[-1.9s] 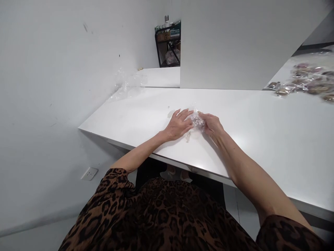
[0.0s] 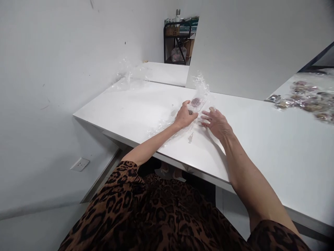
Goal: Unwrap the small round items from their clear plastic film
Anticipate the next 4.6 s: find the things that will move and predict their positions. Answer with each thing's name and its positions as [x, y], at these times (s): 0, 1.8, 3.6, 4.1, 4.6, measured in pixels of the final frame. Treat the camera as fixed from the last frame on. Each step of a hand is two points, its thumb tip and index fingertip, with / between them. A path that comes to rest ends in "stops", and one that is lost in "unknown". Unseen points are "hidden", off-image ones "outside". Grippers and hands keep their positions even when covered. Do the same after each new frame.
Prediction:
clear plastic film: [192, 106] [224, 100] hidden [237, 77] [140, 54]
small round brownish items in packets: [195, 105] [206, 123] [193, 136] [192, 138] [198, 135]
left hand: [199, 115]/[191, 102] [213, 117]/[213, 117] [194, 123]/[189, 115] [228, 95]/[229, 92] [134, 53]/[123, 52]
right hand: [208, 110]/[209, 110] [224, 66]/[234, 69] unknown

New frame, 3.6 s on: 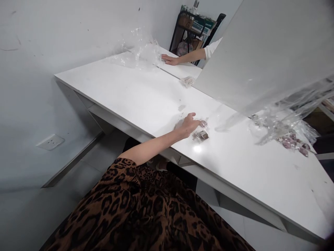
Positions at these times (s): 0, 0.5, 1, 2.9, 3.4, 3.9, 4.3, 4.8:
clear plastic film: hidden [267, 91] [165, 31] hidden hidden hidden hidden hidden
clear plastic film: [186, 82] [186, 82] [186, 82] [197, 82] [214, 108] [198, 127] [206, 126] [205, 124]
small round tan items in packets: [186, 82] [186, 82] [186, 82] [192, 84] [199, 115] [199, 119] [203, 124] [207, 115]
left hand: [203, 122]/[197, 114] [253, 104]/[252, 102] [160, 26]/[147, 18] [188, 80]/[186, 83] [200, 107]/[195, 110] [201, 120]/[197, 114] [204, 128]/[202, 117] [200, 117]/[204, 114]

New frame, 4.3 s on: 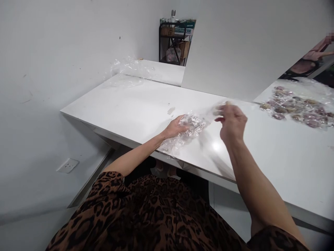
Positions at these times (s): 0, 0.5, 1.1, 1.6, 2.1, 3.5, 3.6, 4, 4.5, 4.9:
clear plastic film: [192, 125] [191, 123] [192, 129] [193, 133] [199, 124] [181, 74] [180, 77] [156, 113] [159, 128] [153, 130]
small round tan items in packets: [192, 123] [193, 114] [196, 123] [197, 121] [200, 119] [200, 124] [202, 124] [196, 124] [210, 123] [207, 129]
left hand: [192, 128]/[190, 117] [185, 117]/[189, 113] [188, 128]/[189, 124] [193, 124]/[189, 118] [190, 128]/[190, 121] outside [153, 4]/outside [134, 81]/[137, 85] [133, 116]/[133, 113] [132, 116]/[131, 115]
right hand: [223, 104]/[221, 110] [227, 111]/[226, 115] [199, 127]/[203, 120] [205, 125]/[210, 126] [207, 124]/[215, 128] [206, 122]/[207, 120] [198, 123]/[199, 120] [187, 126]/[193, 124] [206, 121]/[215, 123] [204, 127]/[214, 128]

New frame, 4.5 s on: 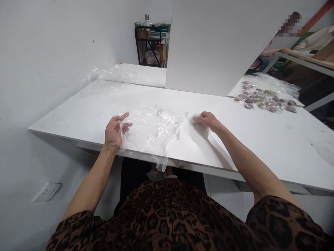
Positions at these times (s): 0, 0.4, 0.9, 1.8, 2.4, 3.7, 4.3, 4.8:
clear plastic film: [150, 131] [144, 134] [144, 133] [150, 139] hidden hidden hidden hidden
clear plastic film: hidden hidden [156, 86] [156, 86] [156, 86] [179, 124] [199, 116] [204, 112]
small round brownish items in packets: hidden hidden [156, 86] [156, 86] [156, 86] [182, 127] [188, 131] [195, 132]
left hand: [122, 123]/[121, 120] [121, 123]/[119, 122] [119, 123]/[116, 123] [153, 140]/[151, 139] unknown
right hand: [194, 119]/[202, 119] [193, 124]/[201, 124] [233, 87]/[238, 89] [156, 135]/[151, 135] [170, 128]/[168, 128] [188, 107]/[190, 113] [226, 94]/[220, 99] [236, 91]/[231, 92]

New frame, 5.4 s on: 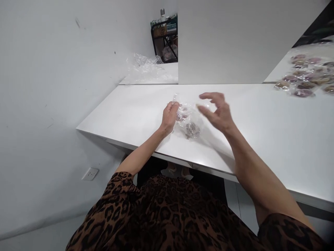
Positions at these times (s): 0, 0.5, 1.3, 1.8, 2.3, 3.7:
clear plastic film: [189, 117] [177, 108] [175, 119] [176, 117] [168, 80] [136, 112]
small round brownish items in packets: [192, 129] [177, 119] [177, 128] [177, 128] [177, 128] [167, 136]
left hand: [179, 100]/[179, 106] [150, 106]/[151, 109] [172, 106]/[165, 99] [175, 94]/[170, 98] [160, 46]/[159, 58] [118, 111]/[119, 113]
right hand: [207, 95]/[207, 97] [208, 110]/[209, 109] [201, 132]/[193, 123] [199, 143]/[197, 138] [200, 142]/[200, 140] [173, 143]/[174, 140]

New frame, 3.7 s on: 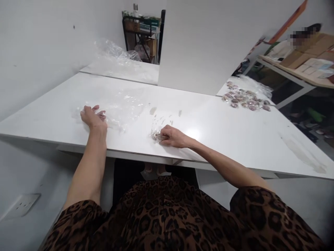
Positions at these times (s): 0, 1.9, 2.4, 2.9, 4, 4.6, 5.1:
clear plastic film: [114, 110] [115, 113] [118, 108] [165, 115] [106, 50] hidden hidden
film-wrapped bundle of round items: hidden hidden hidden hidden [152, 88] [154, 93] [179, 120]
left hand: [87, 107]/[88, 109] [98, 105]/[94, 108] [102, 97]/[101, 102] [168, 121]/[165, 124] [138, 64]/[129, 64] [152, 84]/[151, 87] [180, 109]/[179, 107]

